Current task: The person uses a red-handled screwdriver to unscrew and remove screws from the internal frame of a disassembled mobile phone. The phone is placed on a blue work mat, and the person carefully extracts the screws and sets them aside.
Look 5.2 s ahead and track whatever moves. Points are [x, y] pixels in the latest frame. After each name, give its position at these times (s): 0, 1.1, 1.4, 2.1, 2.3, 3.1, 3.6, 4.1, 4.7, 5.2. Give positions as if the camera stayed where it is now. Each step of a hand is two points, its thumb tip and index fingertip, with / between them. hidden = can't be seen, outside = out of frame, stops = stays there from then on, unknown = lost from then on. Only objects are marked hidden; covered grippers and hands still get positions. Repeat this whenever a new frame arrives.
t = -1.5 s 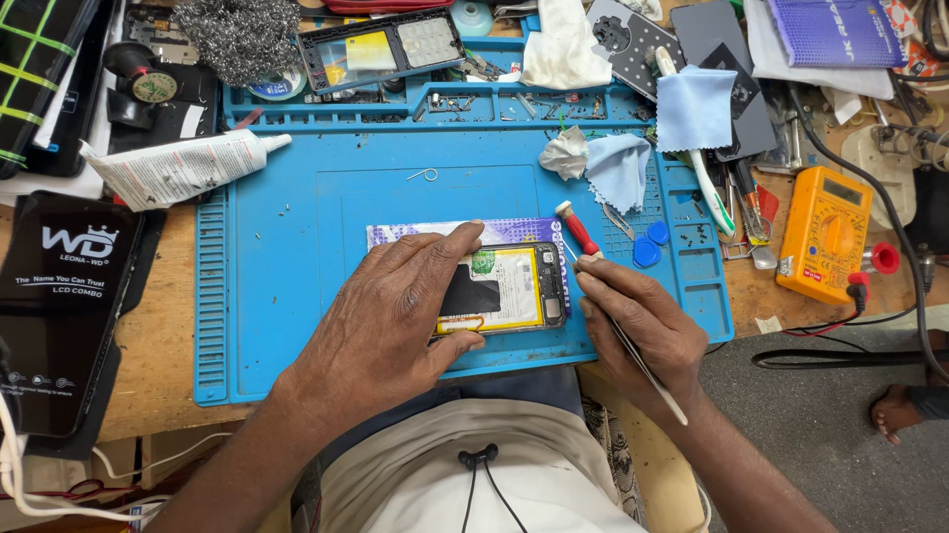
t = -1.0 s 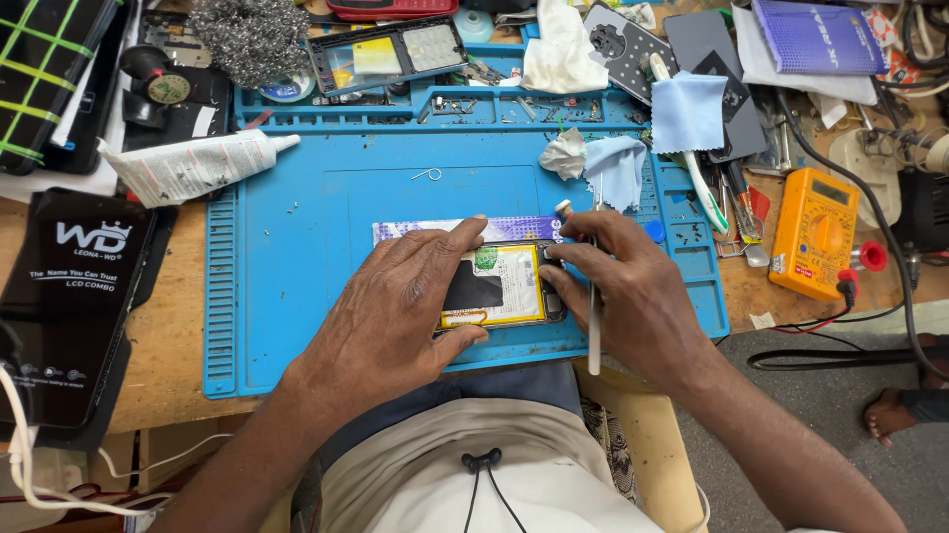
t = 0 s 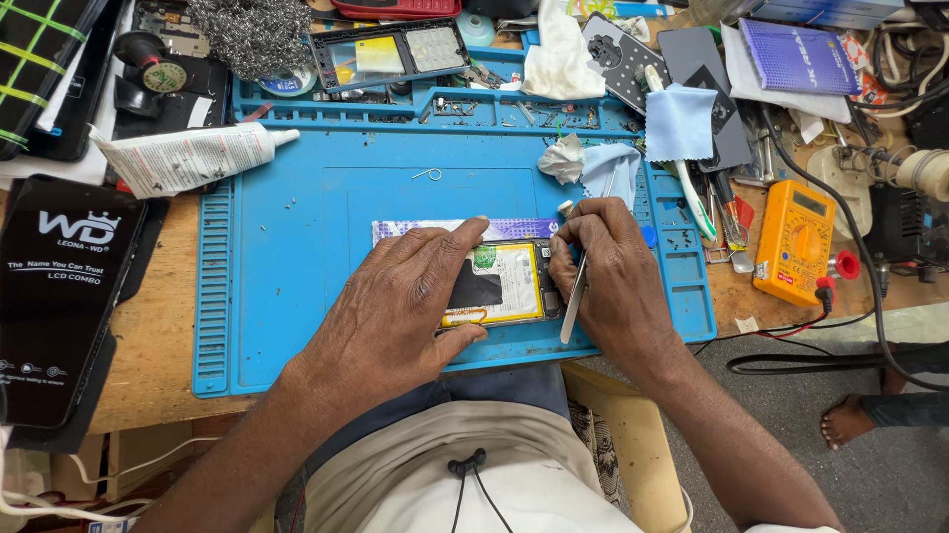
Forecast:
long metal tweezers: [574, 293] [715, 351] [578, 420] [618, 415] [577, 435] [535, 447] [547, 442] [710, 410] [713, 371] [721, 338]
left hand: [480, 340]/[476, 219] [525, 349]/[521, 255] [511, 413]/[516, 398] [445, 463]/[467, 433] [496, 449]/[498, 432] [449, 444]/[451, 441] [428, 423]/[444, 412] [236, 454]/[254, 462] [197, 423]/[215, 414] [241, 378]/[250, 373]
right hand: [552, 248]/[568, 238] [644, 283]/[657, 284] [522, 413]/[535, 395] [546, 435]/[565, 365] [506, 437]/[527, 384] [468, 450]/[475, 402] [480, 441]/[485, 396] [676, 370]/[667, 318] [662, 302]/[673, 272] [680, 325]/[681, 279]

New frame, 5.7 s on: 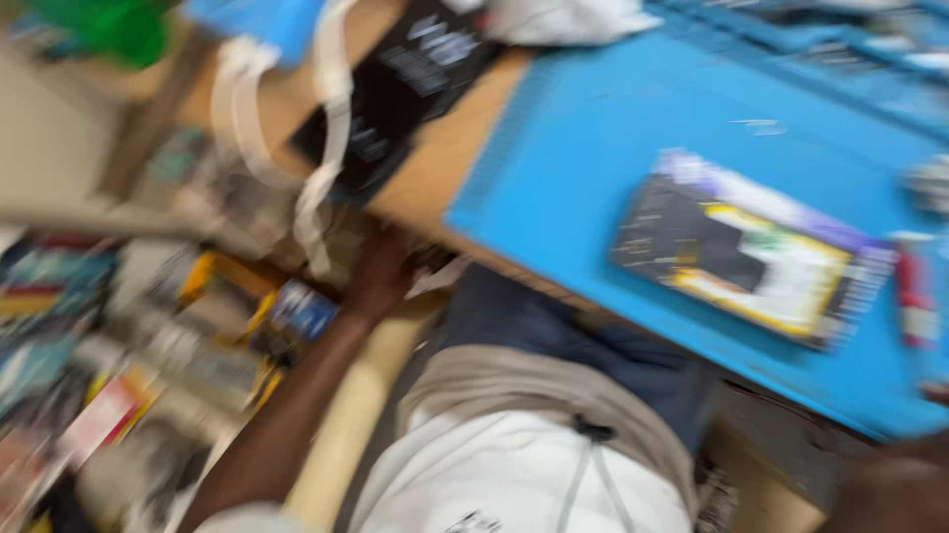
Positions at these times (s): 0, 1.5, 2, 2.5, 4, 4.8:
disassembled phone with exposed battery: [734, 261] [710, 259] [714, 247] [728, 235] [752, 235] [722, 234]
red-handled screwdriver: [913, 303] [913, 303] [913, 303] [913, 303] outside outside
long metal tweezers: hidden [866, 414] [850, 385] outside outside outside
left hand: [425, 252]/[430, 244] [630, 300]/[679, 169] [628, 293]/[673, 164] [640, 275]/[698, 139] [763, 312]/[853, 257] [845, 314]/[856, 301]
right hand: outside [847, 310]/[885, 284] [823, 279]/[856, 250] outside [948, 311]/outside outside

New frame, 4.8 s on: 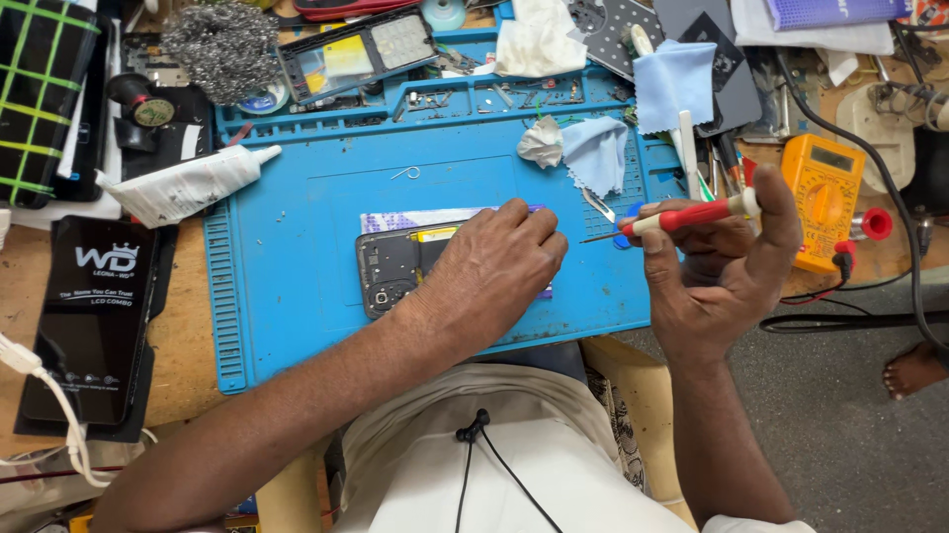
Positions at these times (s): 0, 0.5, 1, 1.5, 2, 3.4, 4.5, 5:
disassembled phone with exposed battery: [442, 262] [446, 265] [452, 260] [465, 267] [459, 267] [447, 265] [478, 256] [453, 264]
red-handled screwdriver: [682, 219] [701, 221] [692, 224] [641, 242] [617, 246] [688, 227] [663, 221] [601, 205]
left hand: [538, 271]/[537, 259] [524, 273]/[529, 253] [531, 275]/[533, 257] [525, 274]/[538, 247] [526, 289]/[537, 254] [535, 279]/[536, 258] [261, 216]/[266, 210] [484, 317]/[475, 231]
right hand: [648, 225]/[755, 181] [664, 229]/[767, 191] [658, 232]/[750, 190] [612, 250]/[694, 199] [589, 258]/[657, 209] [660, 235]/[745, 189] [660, 233]/[661, 213] [589, 220]/[647, 159]

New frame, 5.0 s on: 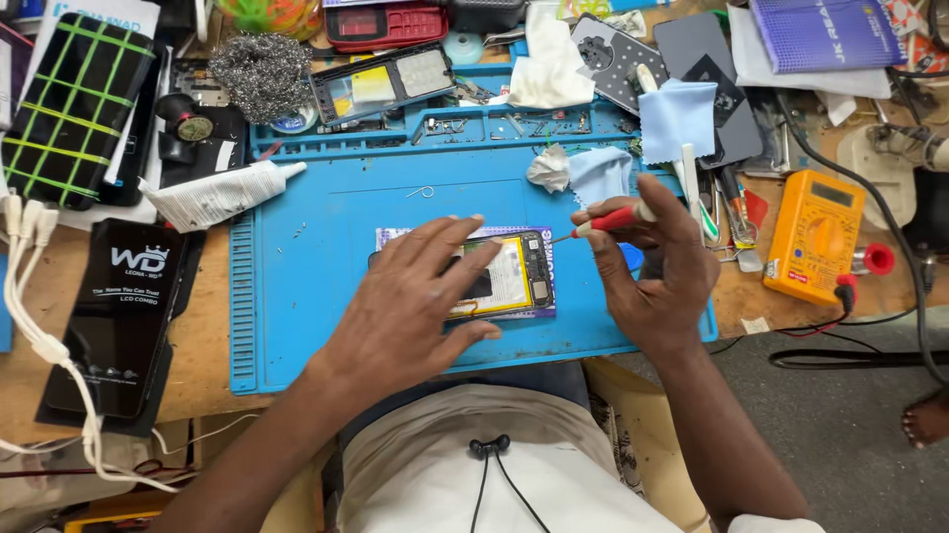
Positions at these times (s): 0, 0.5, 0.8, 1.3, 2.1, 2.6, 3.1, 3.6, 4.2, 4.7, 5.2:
red-handled screwdriver: [608, 221] [590, 211] [582, 208] [575, 200] [572, 202] [569, 200] [576, 202] [570, 199] [586, 190] [574, 198] [556, 202]
left hand: [490, 328]/[485, 244] [508, 324]/[510, 254] [509, 325]/[510, 252] [506, 324]/[510, 252] [566, 222]/[580, 139] [573, 236]/[592, 142] [571, 236]/[582, 163] [513, 235]/[522, 216] [521, 237]/[530, 226] [518, 239]/[525, 228] [520, 239]/[529, 218]
right hand: [596, 237]/[653, 180] [572, 229]/[612, 170] [554, 224]/[593, 169] [542, 220]/[575, 160] [547, 237]/[565, 168] [563, 220]/[571, 161] [560, 224]/[566, 158] [561, 223]/[569, 142] [566, 216]/[605, 130] [556, 223]/[584, 143] [538, 228]/[550, 156]

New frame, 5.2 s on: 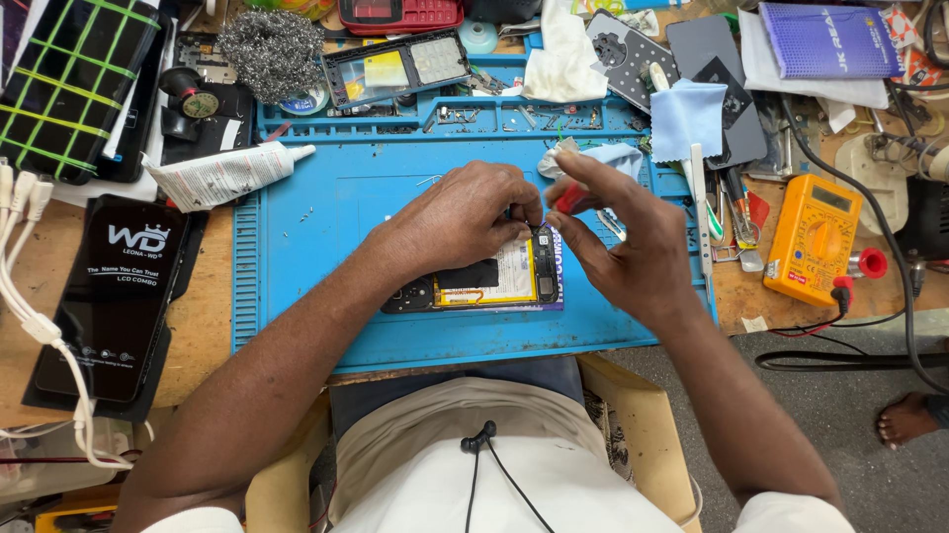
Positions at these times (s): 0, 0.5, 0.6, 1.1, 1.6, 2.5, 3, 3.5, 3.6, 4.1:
red-handled screwdriver: [568, 198] [570, 188] [562, 190] [566, 191] [568, 193] [572, 193] [604, 187] [702, 204] [697, 205] [694, 206]
left hand: [525, 234]/[535, 214] [564, 223]/[587, 136] [563, 224]/[588, 128] [558, 224]/[576, 135] [558, 225]/[579, 143] [529, 216]/[539, 194] [523, 233]/[530, 225] [541, 236]/[541, 233] [546, 228]/[543, 225] [541, 234]/[542, 226]
right hand: [547, 224]/[566, 152] [556, 209]/[562, 145] [556, 208]/[562, 146] [562, 201]/[570, 147] [550, 219]/[571, 152] [562, 218]/[571, 153] [592, 203]/[635, 140] [677, 222]/[743, 184] [673, 224]/[709, 199] [671, 222]/[715, 194]

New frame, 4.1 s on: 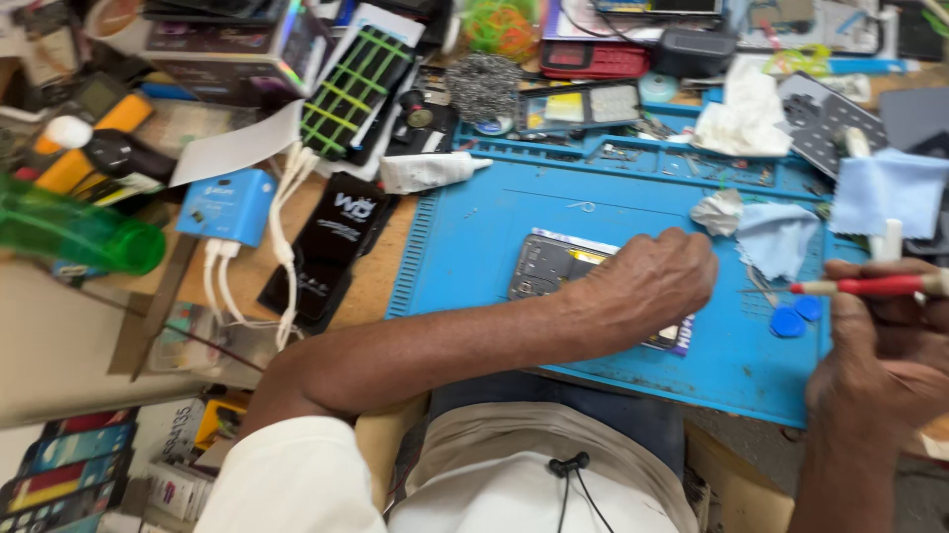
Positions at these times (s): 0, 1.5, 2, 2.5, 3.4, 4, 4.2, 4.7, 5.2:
red-handled screwdriver: [872, 286] [740, 299] [720, 308] [705, 294] [686, 295] [708, 286] [716, 285] [693, 287] [704, 285]
left hand: [671, 279]/[674, 270] [656, 302]/[664, 288] [651, 312]/[664, 292] [650, 311]/[662, 289] [651, 309]/[661, 291] [652, 309]/[654, 292] [653, 307]/[655, 289] [651, 307]/[673, 284] [649, 309]/[669, 287]
right hand: [835, 298]/[905, 277] [717, 309]/[780, 282] [698, 314]/[747, 298] [681, 304]/[717, 281] [684, 313]/[687, 266] [696, 310]/[722, 260] [697, 306]/[728, 253] [673, 311]/[696, 251] [679, 308]/[710, 248]

